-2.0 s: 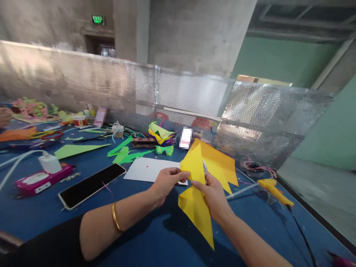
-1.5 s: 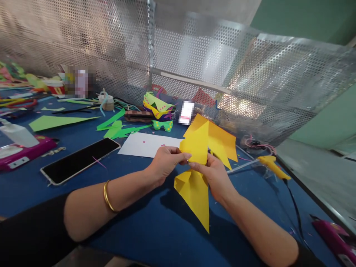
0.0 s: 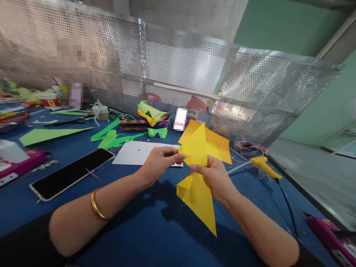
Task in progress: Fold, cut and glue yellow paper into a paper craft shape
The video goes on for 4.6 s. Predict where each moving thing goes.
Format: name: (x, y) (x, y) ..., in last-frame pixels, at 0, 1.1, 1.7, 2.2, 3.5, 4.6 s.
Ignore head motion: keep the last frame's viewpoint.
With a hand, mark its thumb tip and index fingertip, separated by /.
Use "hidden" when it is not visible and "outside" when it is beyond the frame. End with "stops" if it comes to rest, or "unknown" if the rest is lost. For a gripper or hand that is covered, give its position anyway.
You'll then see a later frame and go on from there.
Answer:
folded yellow paper shape: (198, 174) (196, 181) (194, 177) (192, 174) (196, 176) (194, 181)
left hand: (187, 156)/(184, 160) (189, 164)/(186, 170) (188, 161)/(184, 168) (188, 160)/(185, 167) (185, 157)/(181, 166) (181, 150)/(180, 159)

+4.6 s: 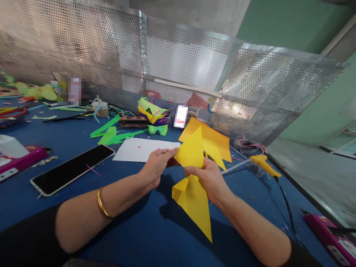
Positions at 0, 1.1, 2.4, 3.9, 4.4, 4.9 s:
folded yellow paper shape: (194, 178) (190, 185) (190, 180) (187, 173) (193, 159) (194, 155)
yellow hot glue gun: (264, 163) (264, 163) (264, 163) (271, 132) (233, 163) (223, 172)
left hand: (182, 147)/(181, 156) (189, 166)/(184, 173) (188, 165)/(186, 155) (178, 154)/(174, 148) (178, 156)/(177, 155) (169, 155)/(176, 157)
right hand: (185, 168)/(187, 163) (191, 160)/(191, 155) (192, 159)/(190, 153) (260, 139)/(255, 137) (227, 169)/(217, 170) (217, 179)/(212, 175)

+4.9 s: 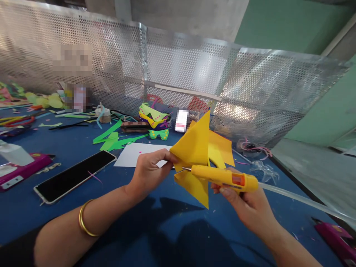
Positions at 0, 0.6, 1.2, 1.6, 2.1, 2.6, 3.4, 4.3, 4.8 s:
folded yellow paper shape: (195, 160) (193, 163) (193, 164) (193, 164) (193, 164) (194, 164) (193, 164) (192, 163) (195, 171)
yellow hot glue gun: (224, 179) (220, 182) (220, 181) (219, 182) (220, 182) (220, 181) (219, 183) (239, 167) (268, 158)
left hand: (170, 160)/(176, 163) (174, 162)/(178, 165) (174, 163)/(178, 166) (173, 163)/(178, 166) (173, 164)/(178, 166) (173, 163)/(178, 166) (173, 163)/(177, 166) (169, 162)/(176, 162) (177, 159)/(180, 156)
right hand: (218, 186)/(213, 182) (215, 188)/(212, 190) (216, 187)/(214, 190) (215, 187)/(214, 191) (216, 187)/(214, 190) (215, 187)/(214, 189) (214, 188)/(213, 191) (235, 172)/(228, 178) (260, 161)/(262, 165)

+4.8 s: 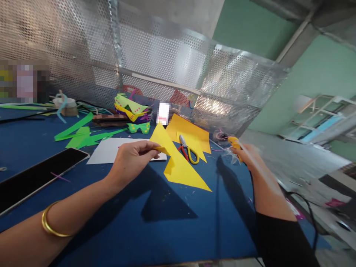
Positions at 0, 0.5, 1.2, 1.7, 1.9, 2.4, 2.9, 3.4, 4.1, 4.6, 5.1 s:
folded yellow paper shape: (176, 160) (176, 160) (181, 167) (182, 170) (183, 172) (183, 177) (182, 183) (182, 183) (180, 185) stops
yellow hot glue gun: (235, 145) (235, 149) (236, 154) stops
left hand: (158, 151)/(161, 148) (160, 153)/(162, 151) (168, 162)/(167, 150) (168, 160)/(164, 162) (169, 163)/(163, 165) (169, 163)/(166, 172) (171, 169)/(174, 166) (173, 169)/(174, 167) (174, 164)/(171, 162) (174, 165)/(172, 168) (173, 168)/(173, 169)
right hand: (230, 148)/(231, 151) (234, 150)/(237, 148) (178, 160)/(179, 154) (180, 163)/(181, 155) (176, 169)/(175, 158) (174, 170)/(172, 160) (171, 174)/(169, 162) (170, 175)/(169, 164) stops

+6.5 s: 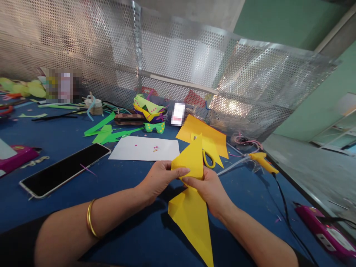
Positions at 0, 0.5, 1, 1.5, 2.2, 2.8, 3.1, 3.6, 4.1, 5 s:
left hand: (190, 169)/(190, 171) (188, 167)/(187, 168) (187, 163)/(186, 169) (187, 166)/(186, 169) (184, 164)/(178, 174) (185, 160)/(185, 172) (187, 169)/(185, 171) (184, 163)/(175, 173) (181, 157)/(174, 167) (188, 166)/(186, 171)

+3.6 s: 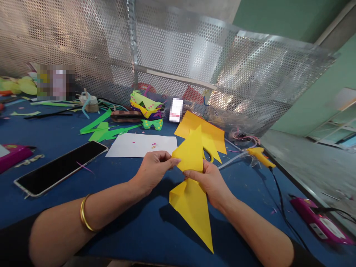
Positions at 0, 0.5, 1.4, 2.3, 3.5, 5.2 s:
folded yellow paper shape: (192, 182) (194, 183) (195, 182) (190, 178) (180, 151) (175, 145)
yellow hot glue gun: (259, 155) (259, 155) (259, 155) (259, 155) (259, 155) (274, 139)
left hand: (182, 159)/(173, 168) (179, 153)/(172, 163) (186, 162)/(183, 167) (186, 163)/(185, 164) (183, 160)/(179, 165) (176, 153)/(175, 157)
right hand: (184, 172)/(185, 165) (184, 172)/(185, 165) (185, 171)/(186, 165) (182, 173)/(182, 164) (193, 165)/(193, 162) (255, 137)/(257, 139)

